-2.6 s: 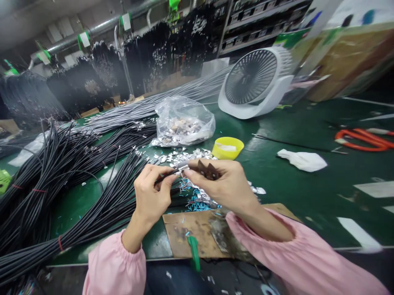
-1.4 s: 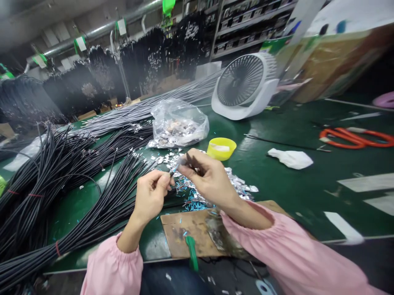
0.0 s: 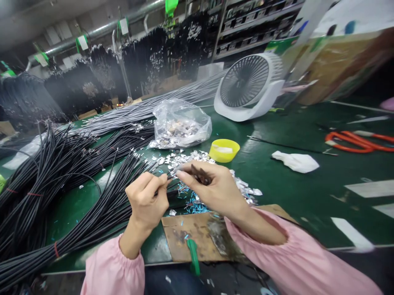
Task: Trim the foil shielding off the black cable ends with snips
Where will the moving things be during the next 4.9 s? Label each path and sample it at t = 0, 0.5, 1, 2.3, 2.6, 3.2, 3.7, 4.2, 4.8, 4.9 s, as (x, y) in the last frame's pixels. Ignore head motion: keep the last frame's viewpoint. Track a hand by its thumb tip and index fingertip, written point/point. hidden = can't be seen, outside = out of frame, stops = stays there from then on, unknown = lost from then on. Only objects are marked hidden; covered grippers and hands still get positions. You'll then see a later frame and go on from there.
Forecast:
dark metal snips: (201, 175) (205, 173) (194, 178) (204, 182) (207, 177) (213, 170) (204, 176) (208, 178) (204, 168) (202, 170)
black cable with foil end: (167, 178) (169, 178) (157, 176) (162, 177) (167, 176) (175, 185) (167, 177) stops
left hand: (166, 177)/(170, 184) (167, 179)/(168, 181) (158, 176)/(159, 177) (163, 175)/(166, 185) (170, 177)/(171, 188) (179, 180)/(178, 200) (170, 177)/(169, 183) (168, 175)/(166, 181) (172, 179)/(170, 185) (171, 179)/(171, 186)
right hand: (179, 172)/(180, 178) (178, 174)/(179, 180) (178, 172)/(171, 167) (181, 173)/(173, 174) (179, 170)/(182, 177) (204, 160)/(198, 169) (181, 170)/(178, 174) (182, 171)/(178, 173) (179, 172)/(179, 176) (181, 172)/(181, 178)

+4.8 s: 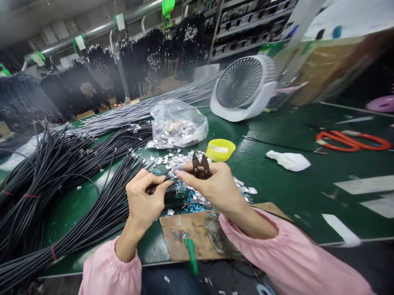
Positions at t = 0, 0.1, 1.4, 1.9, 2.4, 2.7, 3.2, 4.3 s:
dark metal snips: (201, 167) (199, 170) (197, 178) (193, 173) (196, 182) (195, 181) (198, 181) (195, 171)
left hand: (169, 178)/(168, 184) (168, 179)/(168, 185) (170, 179)/(168, 185) (161, 178)/(160, 183) (161, 177)/(158, 184) (160, 176)/(159, 180) (161, 173)/(164, 185) (172, 182)/(165, 190)
right hand: (176, 172)/(176, 176) (178, 172)/(179, 178) (176, 173)/(176, 178) (173, 170)/(167, 162) (173, 175)/(164, 177) (172, 174)/(164, 175) (174, 173)/(166, 174) (171, 176)/(181, 180)

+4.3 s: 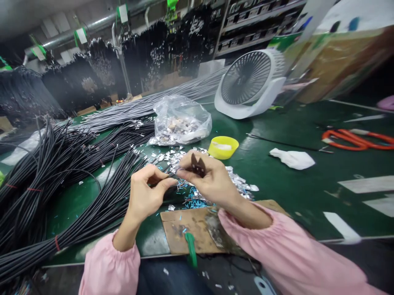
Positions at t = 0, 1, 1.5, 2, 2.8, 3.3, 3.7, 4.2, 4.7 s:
dark metal snips: (198, 166) (207, 165) (197, 176) (207, 167) (208, 177) (206, 169) (199, 160) (200, 176) (209, 163)
black cable with foil end: (169, 177) (167, 170) (168, 173) (166, 169) (166, 169) (167, 170) (167, 170) (168, 171) hidden
left hand: (174, 177)/(167, 185) (171, 172)/(169, 181) (172, 174)/(172, 183) (169, 171)/(171, 183) (172, 170)/(173, 185) (171, 168)/(169, 181) (175, 169)/(173, 188) (172, 170)/(172, 182) (149, 169)/(150, 174)
right hand: (173, 171)/(183, 175) (179, 163)/(182, 169) (181, 170)/(177, 177) (185, 160)/(183, 166) (184, 169)/(179, 172) (178, 168)/(176, 171) (176, 171)/(169, 164) (181, 169)/(173, 160) (189, 160)/(179, 154)

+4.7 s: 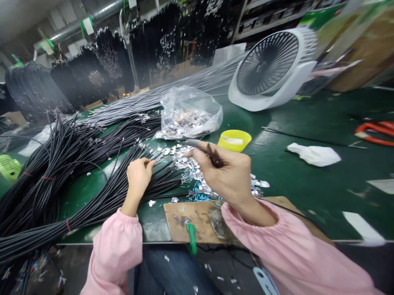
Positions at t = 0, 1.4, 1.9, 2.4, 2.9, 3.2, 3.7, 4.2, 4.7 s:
dark metal snips: (214, 157) (178, 162) (178, 166) (181, 170) (180, 161) (177, 184) (189, 146) (180, 165) (174, 154)
black cable with foil end: (151, 163) (156, 165) (149, 163) (151, 164) (155, 166) (158, 170) (169, 178) (156, 166) (158, 174)
left hand: (154, 162)/(155, 167) (153, 168)/(155, 163) (147, 163)/(153, 165) (151, 163)/(155, 168) (155, 167)/(156, 168) (159, 171)/(164, 174) (172, 173)/(173, 183) (159, 169)/(158, 171) (160, 173)/(156, 178)
right hand: (193, 153)/(184, 147) (161, 162)/(165, 172) (160, 161)/(155, 158) (162, 162)/(156, 161) (158, 160)/(162, 163) (170, 168)/(162, 173) (166, 151)/(170, 156) (167, 161)/(161, 165) (159, 167)/(169, 169)

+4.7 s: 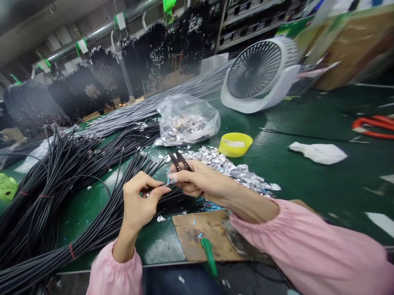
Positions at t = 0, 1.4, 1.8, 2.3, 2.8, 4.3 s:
dark metal snips: (180, 163) (188, 180) (191, 180) (192, 180) (190, 170) (195, 181)
black cable with foil end: (165, 186) (155, 179) (155, 178) (153, 179) (167, 183) (166, 183)
left hand: (166, 184)/(163, 190) (155, 180)/(158, 177) (156, 180)/(157, 175) (157, 174)/(155, 197) (168, 184)/(171, 186) (163, 179)/(169, 194)
right hand: (165, 179)/(176, 179) (165, 174)/(159, 181) (166, 173)/(160, 178) (169, 173)/(163, 179) (167, 172)/(179, 185) (170, 177)/(176, 191)

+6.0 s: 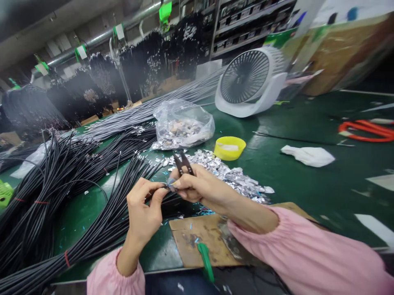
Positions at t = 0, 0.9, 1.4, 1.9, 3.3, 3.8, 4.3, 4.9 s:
dark metal snips: (184, 166) (184, 176) (186, 185) (188, 186) (184, 188) (188, 188) (216, 166) (190, 167)
black cable with foil end: (165, 187) (150, 181) (151, 183) (151, 183) (158, 192) (164, 187) (160, 189) (167, 190)
left hand: (163, 187)/(167, 190) (149, 183)/(155, 179) (150, 185)/(154, 180) (150, 187)/(154, 181) (158, 185)/(158, 207) (168, 183)/(161, 202) (166, 183)/(159, 203) (170, 190)/(165, 201)
right hand: (174, 183)/(175, 186) (167, 174)/(158, 168) (165, 180)/(159, 188) (165, 179)/(159, 186) (162, 187)/(167, 193) (166, 183)/(173, 194) (192, 162)/(186, 172) (164, 180)/(183, 188)

